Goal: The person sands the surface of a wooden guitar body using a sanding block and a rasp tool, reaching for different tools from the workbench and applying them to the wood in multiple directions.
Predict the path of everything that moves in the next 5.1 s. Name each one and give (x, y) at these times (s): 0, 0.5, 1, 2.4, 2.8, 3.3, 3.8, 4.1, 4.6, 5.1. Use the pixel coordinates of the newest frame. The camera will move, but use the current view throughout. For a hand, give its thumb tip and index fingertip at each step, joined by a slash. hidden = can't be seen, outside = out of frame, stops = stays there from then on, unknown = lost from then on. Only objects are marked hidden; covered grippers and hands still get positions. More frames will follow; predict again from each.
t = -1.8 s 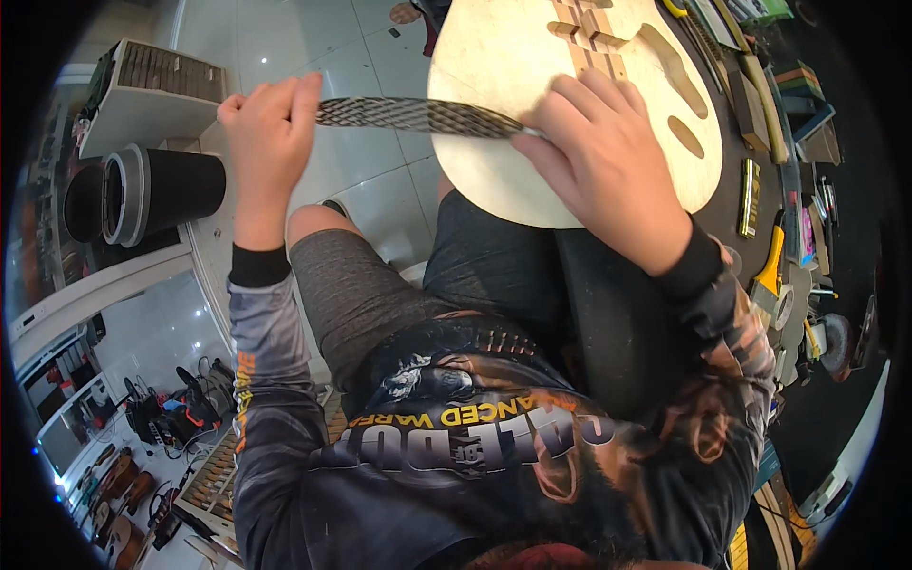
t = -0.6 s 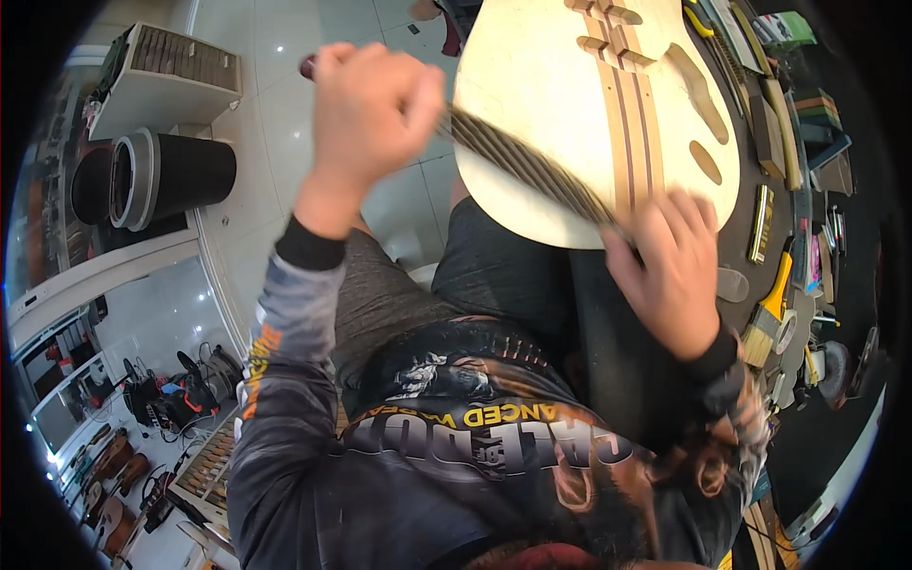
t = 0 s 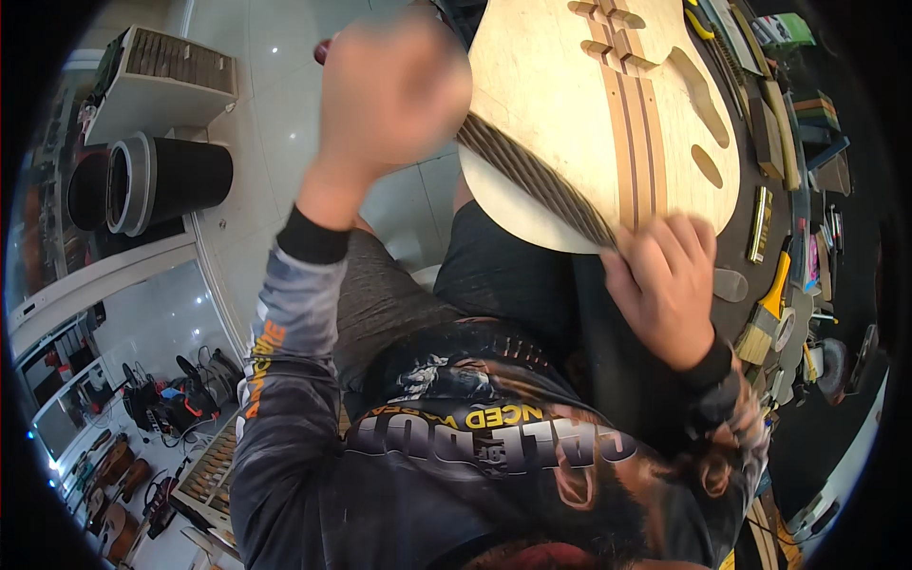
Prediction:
lattice-blade saw rasp with red handle: (499, 150) (478, 129) (442, 106) (444, 104) (467, 119) (441, 96) (503, 267) (535, 262) (571, 210) (567, 227)
left hand: (441, 66)/(425, 60) (420, 64)/(398, 68) (401, 61)/(368, 84) (404, 72)/(362, 95) (429, 89)/(385, 103) (423, 68)/(373, 79) (424, 303)/(435, 268) (450, 325)/(486, 273) (464, 296)/(510, 245) (464, 306)/(507, 255)
right hand: (603, 242)/(619, 230) (599, 208)/(615, 203) (586, 190)/(595, 165) (583, 160)/(600, 154) (600, 192)/(621, 192) (579, 177)/(600, 174) (639, 245)/(638, 221) (651, 204)/(646, 185) (675, 160)/(670, 150) (673, 162)/(667, 151)

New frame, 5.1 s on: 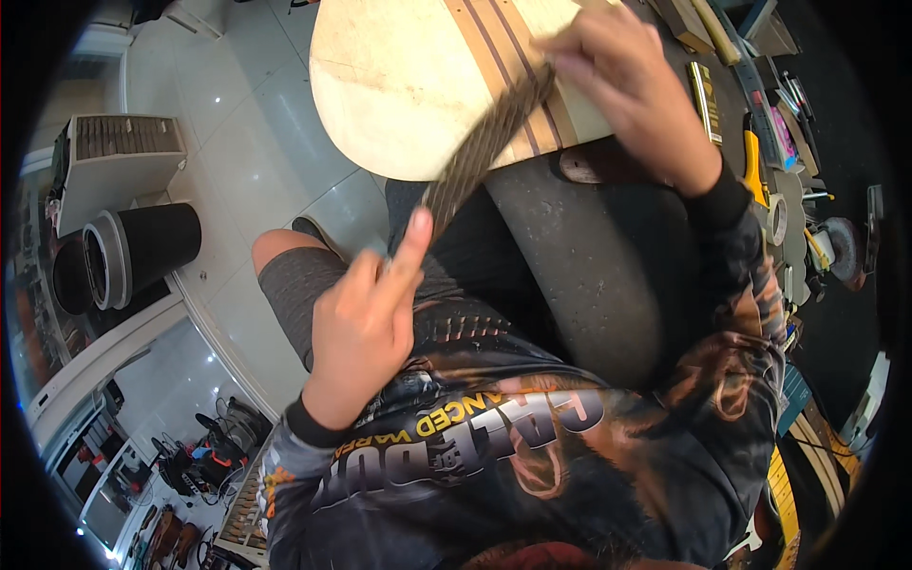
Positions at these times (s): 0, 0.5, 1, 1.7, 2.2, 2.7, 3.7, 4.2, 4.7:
lattice-blade saw rasp with red handle: (470, 162) (472, 198) (491, 133) (474, 129) (478, 144) (466, 153) (459, 131) (447, 157) (440, 218)
left hand: (401, 279)/(420, 213) (407, 295)/(427, 232) (431, 265)/(452, 193) (423, 256)/(440, 185) (431, 280)/(443, 211) (412, 279)/(427, 213) (416, 271)/(427, 204) (417, 282)/(419, 219) (407, 317)/(413, 261)
right hand: (566, 58)/(556, 51) (570, 80)/(564, 76) (576, 44)/(572, 33) (563, 27)/(559, 15) (559, 41)/(555, 29) (545, 41)/(541, 34) (539, 28)/(531, 14) (512, 41)/(505, 34) (511, 80)/(498, 72)

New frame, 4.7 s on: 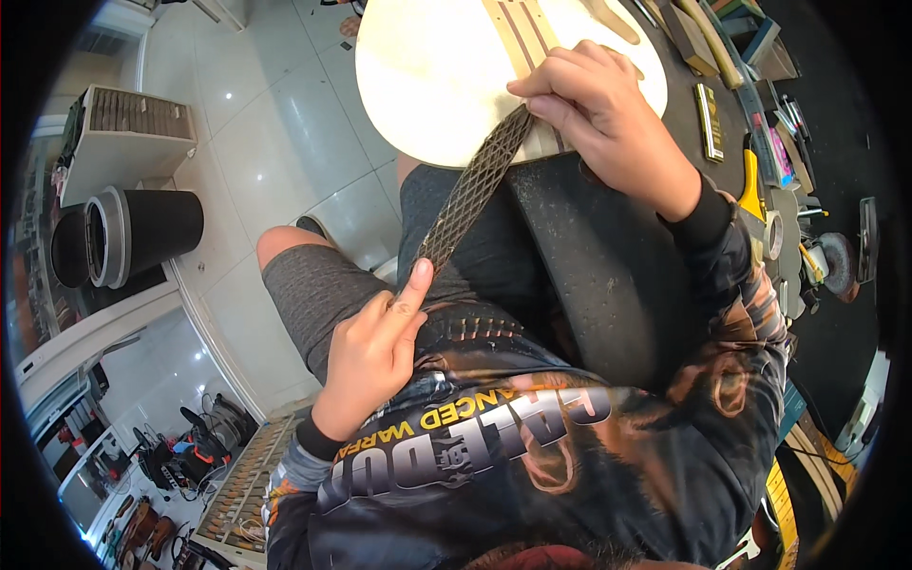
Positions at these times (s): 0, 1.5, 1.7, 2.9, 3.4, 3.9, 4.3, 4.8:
lattice-blade saw rasp with red handle: (463, 202) (505, 179) (503, 114) (445, 77) (489, 95) (463, 172) (469, 177) (485, 103)
left hand: (418, 303)/(432, 244) (447, 280)/(471, 216) (450, 244)/(472, 172) (417, 208)/(420, 131) (429, 236)/(446, 162) (411, 286)/(421, 218) (419, 280)/(433, 215) (432, 239)/(450, 164)
right hand: (539, 81)/(527, 73) (583, 71)/(567, 61) (575, 32)/(565, 25) outside outside (470, 12)/outside (517, 9)/outside outside

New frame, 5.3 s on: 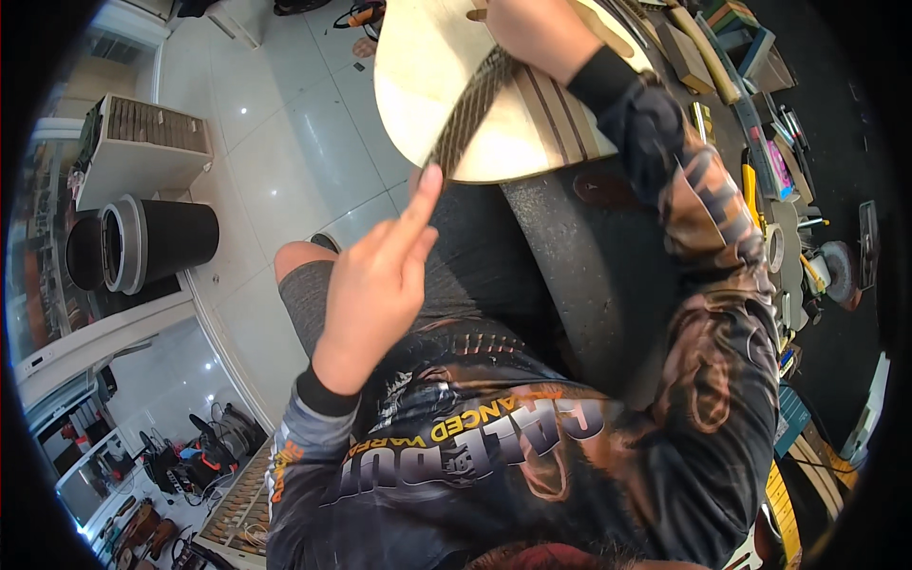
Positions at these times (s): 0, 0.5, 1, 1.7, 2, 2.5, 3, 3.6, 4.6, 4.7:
lattice-blade saw rasp with red handle: (462, 124) (458, 186) (454, 209) (441, 160) (436, 102) (437, 175) (442, 189) (364, 152) (424, 199) (423, 231)
left hand: (430, 253)/(440, 184) (420, 290)/(428, 225) (413, 306)/(421, 242) (412, 265)/(411, 199) (402, 233)/(407, 162) (403, 277)/(407, 211) (408, 288)/(412, 223) (354, 266)/(338, 207) (383, 305)/(388, 252) (395, 325)/(396, 273)
right hand: (499, 0)/outside (495, 38)/(462, 30) (483, 49)/(456, 45) (475, 28)/(444, 24) outside (475, 35)/(444, 32) (482, 42)/(463, 42) outside outside outside

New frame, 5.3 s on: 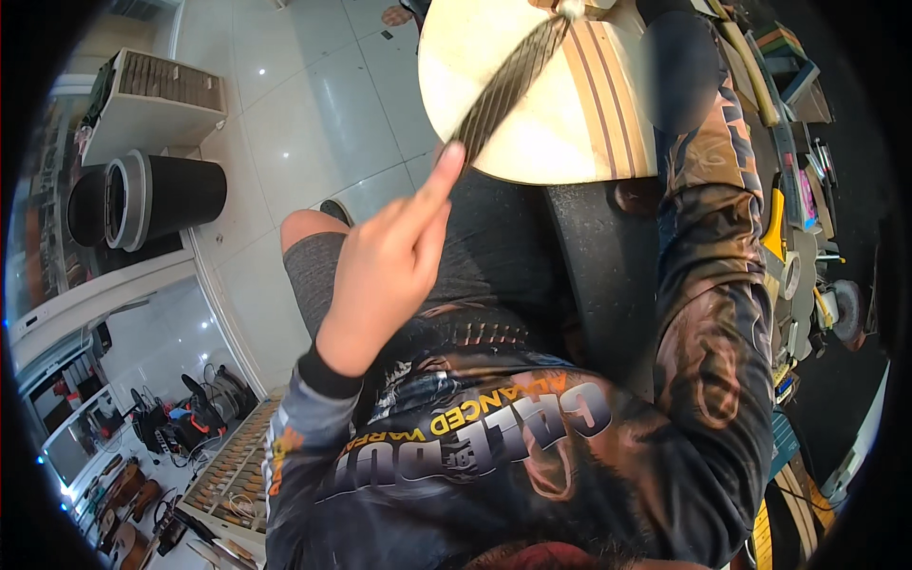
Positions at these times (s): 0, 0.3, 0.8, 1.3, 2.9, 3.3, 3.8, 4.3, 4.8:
lattice-blade saw rasp with red handle: (494, 101) (486, 155) (312, 105) (494, 138) (512, 127) (497, 159) (496, 81) (520, 101) (517, 174)
left hand: (439, 230)/(453, 161) (431, 260)/(446, 195) (358, 220)/(338, 166) (439, 242)/(439, 175) (456, 250)/(478, 182) (447, 265)/(465, 199) (451, 207)/(458, 133) (465, 236)/(482, 155) (458, 284)/(478, 213)

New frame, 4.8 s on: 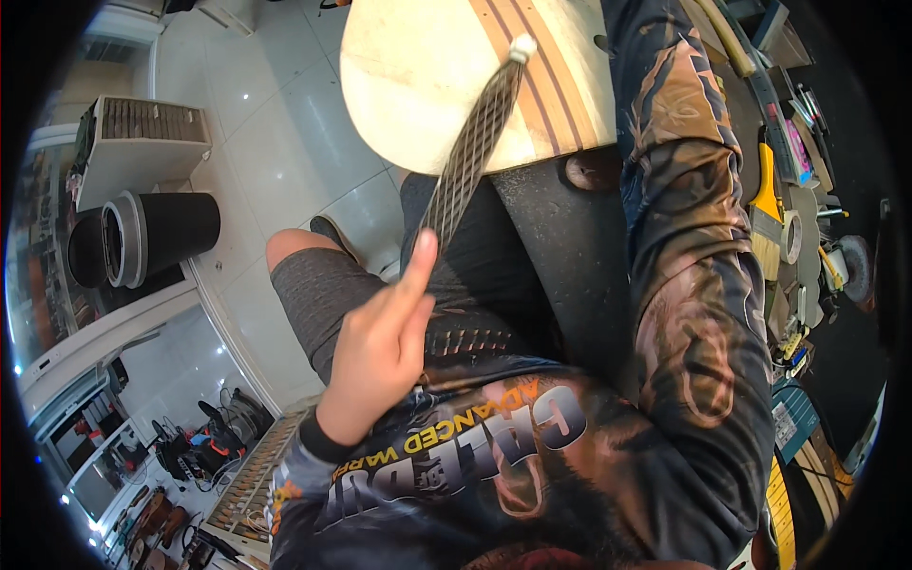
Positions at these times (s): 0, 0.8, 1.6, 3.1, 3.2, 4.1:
lattice-blade saw rasp with red handle: (463, 168) (486, 177) (517, 123) (524, 146) (516, 169) (471, 81)
left hand: (421, 288)/(425, 214) (445, 294)/(453, 224) (464, 256)/(475, 180) (465, 267)/(480, 200) (458, 274)/(474, 211) (446, 236)/(447, 162)

